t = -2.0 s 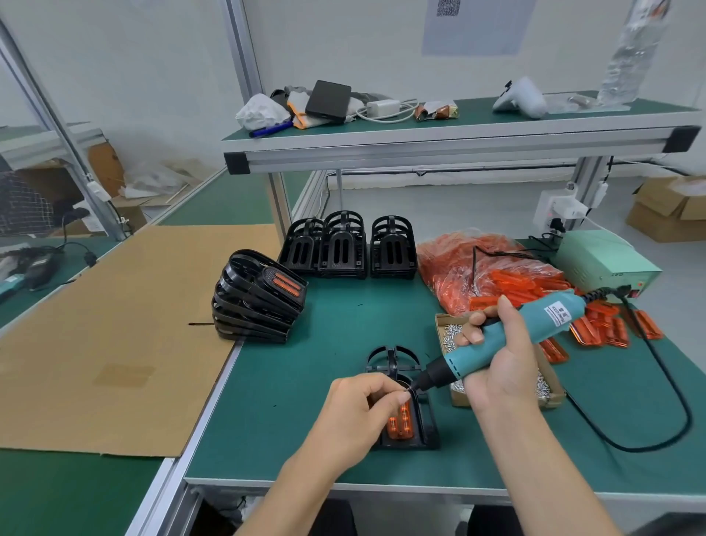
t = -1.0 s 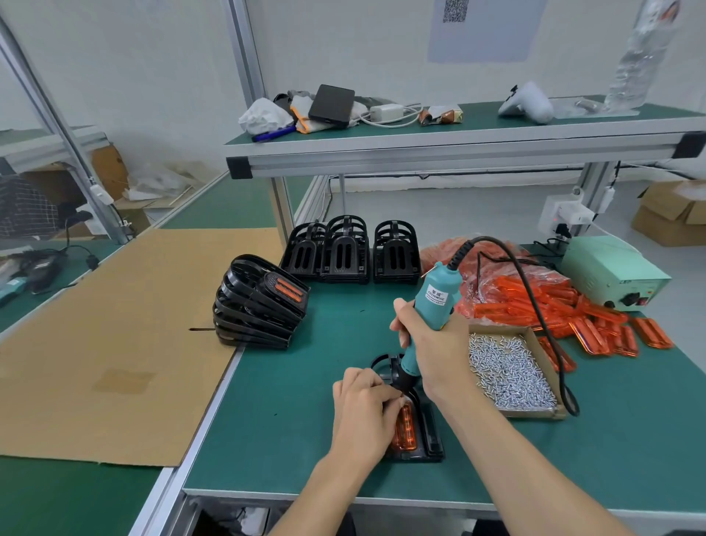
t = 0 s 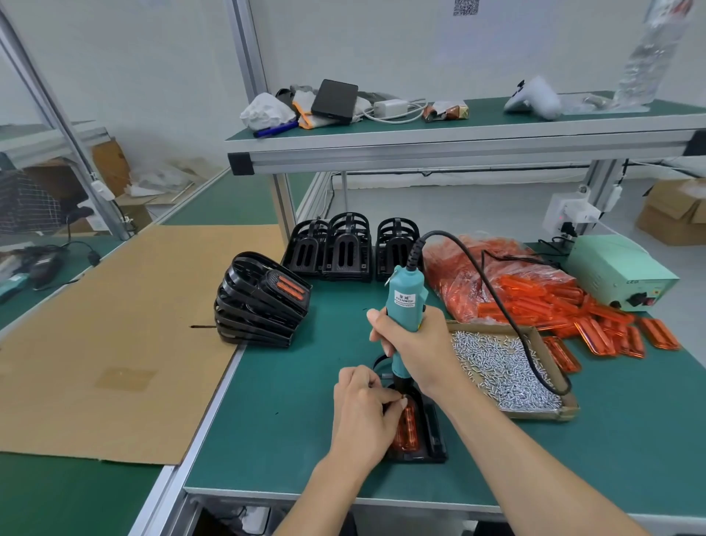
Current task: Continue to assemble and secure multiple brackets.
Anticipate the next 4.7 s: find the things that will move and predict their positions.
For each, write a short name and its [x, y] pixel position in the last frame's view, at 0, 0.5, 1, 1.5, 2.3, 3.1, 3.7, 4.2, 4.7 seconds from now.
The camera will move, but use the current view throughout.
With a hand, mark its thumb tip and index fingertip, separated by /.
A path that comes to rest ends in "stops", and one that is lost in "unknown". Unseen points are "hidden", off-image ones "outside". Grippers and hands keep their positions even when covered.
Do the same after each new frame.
teal electric screwdriver: [405, 323] [407, 325] [410, 328] [409, 329] [588, 404] [575, 446] [584, 425] [560, 404] [543, 403]
small silver screw: hidden hidden hidden hidden hidden hidden hidden [444, 437] [433, 448]
left hand: [403, 397]/[403, 392] [402, 402]/[401, 392] [414, 458]/[408, 441] [415, 459]/[408, 442] [425, 451]/[415, 424] [483, 382]/[483, 382] [446, 428]/[449, 436] [434, 430]/[437, 448] [425, 438]/[434, 455]
right hand: [372, 311]/[380, 337] [374, 313]/[380, 338] [374, 320]/[382, 343] [372, 324]/[379, 337] [601, 365]/[589, 376] [583, 403]/[577, 416] [600, 384]/[593, 397] [578, 358]/[567, 372] [545, 358]/[539, 372]

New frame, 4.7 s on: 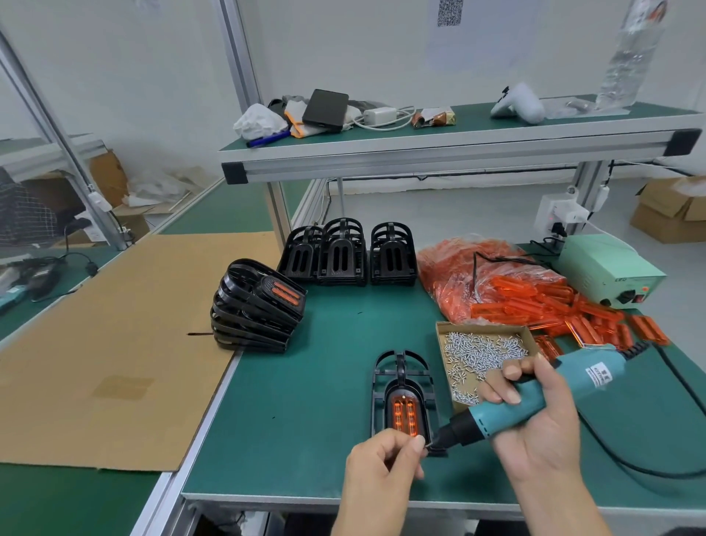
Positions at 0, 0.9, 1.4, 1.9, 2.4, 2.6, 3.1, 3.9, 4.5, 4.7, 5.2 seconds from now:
teal electric screwdriver: [529, 399] [434, 348] [415, 353] [412, 356] [410, 360] [409, 361] [548, 402] [550, 445] [549, 443] [549, 443] [540, 447]
black plastic bracket: [405, 402] [405, 402] [405, 402] [405, 402] [405, 402] [405, 402] [405, 402] [400, 366] [341, 398] [339, 398] [233, 378]
small silver screw: [426, 446] [410, 429] [410, 432] hidden hidden hidden hidden hidden hidden hidden hidden
left hand: [418, 437]/[427, 454] [411, 438]/[410, 433] [408, 437]/[406, 435] [409, 451]/[402, 437] [407, 456]/[402, 440] [408, 454]/[403, 441] [404, 446]/[406, 435] [412, 383]/[391, 365] [305, 409]/[298, 421] [302, 420]/[302, 421] [232, 410]/[232, 413]
right hand: [530, 354]/[526, 369] [399, 328]/[406, 345] [378, 340]/[384, 360] [374, 348]/[382, 367] [371, 363]/[382, 374] [372, 363]/[372, 371] [555, 361]/[547, 374] [553, 394]/[539, 398] [558, 399]/[554, 415] [553, 393]/[537, 398] [522, 394]/[477, 381]

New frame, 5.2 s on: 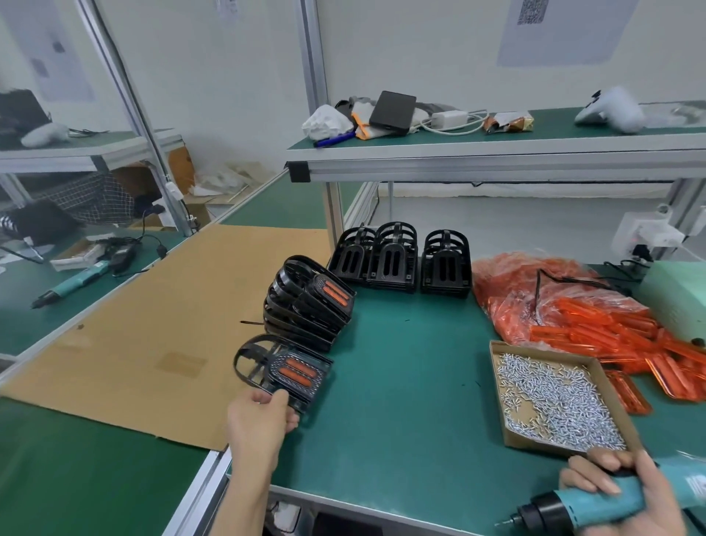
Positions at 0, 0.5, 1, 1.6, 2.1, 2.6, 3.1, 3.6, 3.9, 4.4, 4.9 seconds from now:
teal electric screwdriver: [612, 500] [618, 498] [619, 496] [627, 489] [634, 483] [610, 492] [609, 497] [611, 495] [615, 496] [635, 488] [614, 489]
black plastic bracket: [394, 254] [394, 254] [394, 254] [406, 249] [418, 243] [448, 369] [448, 419] [460, 418] [454, 411] stops
left hand: [278, 401]/[277, 404] [281, 392]/[287, 413] [438, 322]/[437, 324] unknown
right hand: [591, 435]/[541, 413] [609, 424]/[604, 434] [636, 453]/[626, 465] unknown

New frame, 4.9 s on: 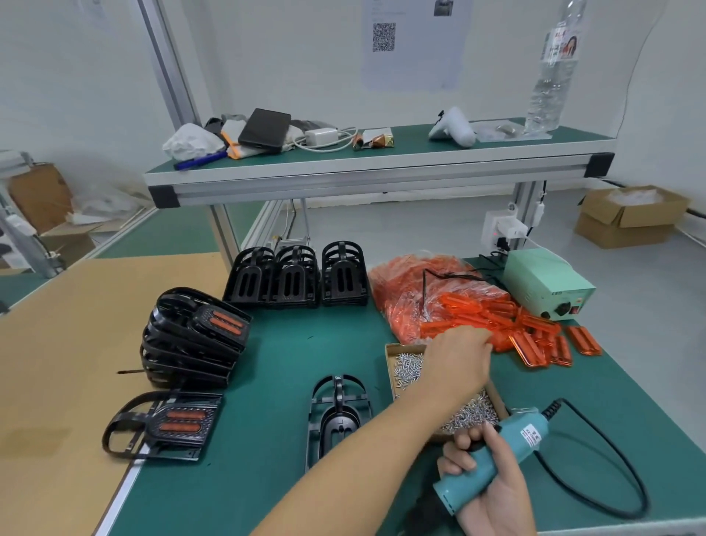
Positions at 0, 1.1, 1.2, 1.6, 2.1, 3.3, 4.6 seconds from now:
teal electric screwdriver: [483, 465] [480, 471] [480, 471] [479, 471] [478, 471] [480, 470] [461, 437]
orange reflector insert: hidden [340, 452] [340, 453] [338, 454] [339, 456] [323, 460] [323, 460]
left hand: [484, 343]/[484, 349] [348, 492]/[347, 483] [348, 499]/[349, 481] [349, 468]/[350, 453] [344, 467]/[351, 458] [407, 399]/[403, 401] [356, 469]/[349, 500]
right hand: [482, 421]/[475, 435] [477, 422]/[474, 438] [477, 422]/[474, 437] [477, 422]/[473, 438] [478, 422]/[475, 438] [478, 422]/[472, 436] [472, 389]/[467, 402]

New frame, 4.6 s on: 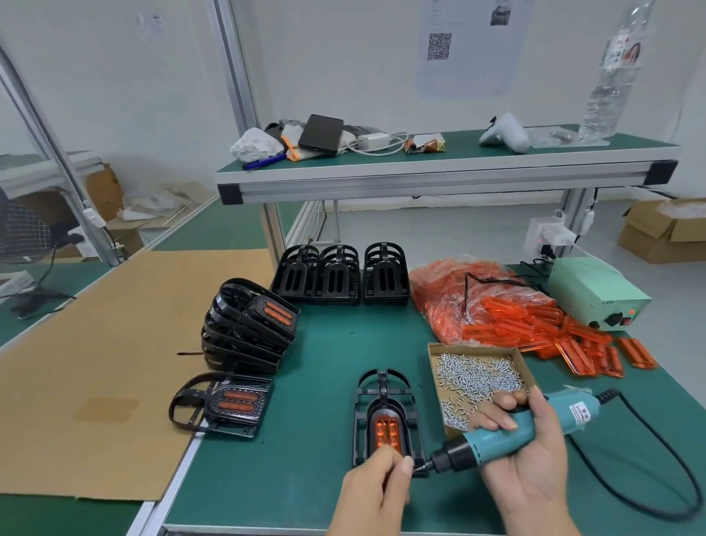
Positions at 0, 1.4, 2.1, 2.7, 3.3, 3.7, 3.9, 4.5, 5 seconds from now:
teal electric screwdriver: [515, 432] [496, 425] [408, 334] [393, 339] [385, 343] [382, 345] [380, 348] [459, 341] [526, 468]
small silver screw: [415, 470] [402, 479] hidden hidden hidden hidden hidden hidden hidden
left hand: [408, 456]/[402, 485] [397, 473]/[403, 491] [395, 407]/[390, 415] [392, 412]/[388, 418] [390, 416]/[386, 414] [394, 472]/[392, 457] [394, 482]/[391, 458] [393, 470]/[389, 449] [429, 402]/[426, 396]
right hand: [528, 386]/[521, 400] [497, 381]/[492, 395] [379, 310]/[384, 326] [364, 321]/[370, 340] [355, 327]/[362, 349] [351, 335]/[360, 358] [348, 342]/[358, 362] [440, 307]/[443, 319] [533, 422]/[526, 436]

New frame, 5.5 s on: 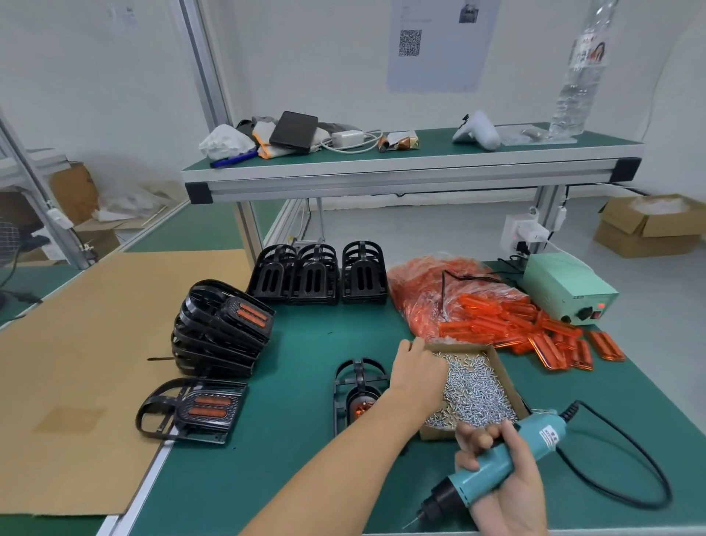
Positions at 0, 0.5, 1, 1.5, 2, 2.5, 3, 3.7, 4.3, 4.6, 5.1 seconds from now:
teal electric screwdriver: [496, 465] [492, 466] [481, 433] [456, 378] [454, 375] [451, 371] [420, 354] [379, 361] [364, 365] [364, 365] [373, 361]
small silver screw: hidden hidden [342, 414] [366, 439] [364, 434] [364, 431] hidden hidden hidden hidden hidden
left hand: [430, 391]/[427, 381] [427, 377]/[428, 384] [343, 415]/[353, 445] [355, 441]/[369, 433] [354, 433]/[367, 438] [355, 427]/[372, 446] [378, 435]/[376, 433] [379, 439]/[373, 441] [374, 440]/[368, 438] stops
right hand: [496, 420]/[489, 434] [492, 421]/[485, 435] [476, 390]/[474, 406] [446, 338]/[445, 353] [445, 333]/[444, 348] [444, 332]/[445, 347] [390, 328]/[402, 334] [346, 341]/[351, 356] [328, 357]/[335, 372] [328, 357]/[336, 372] [341, 348]/[344, 363]

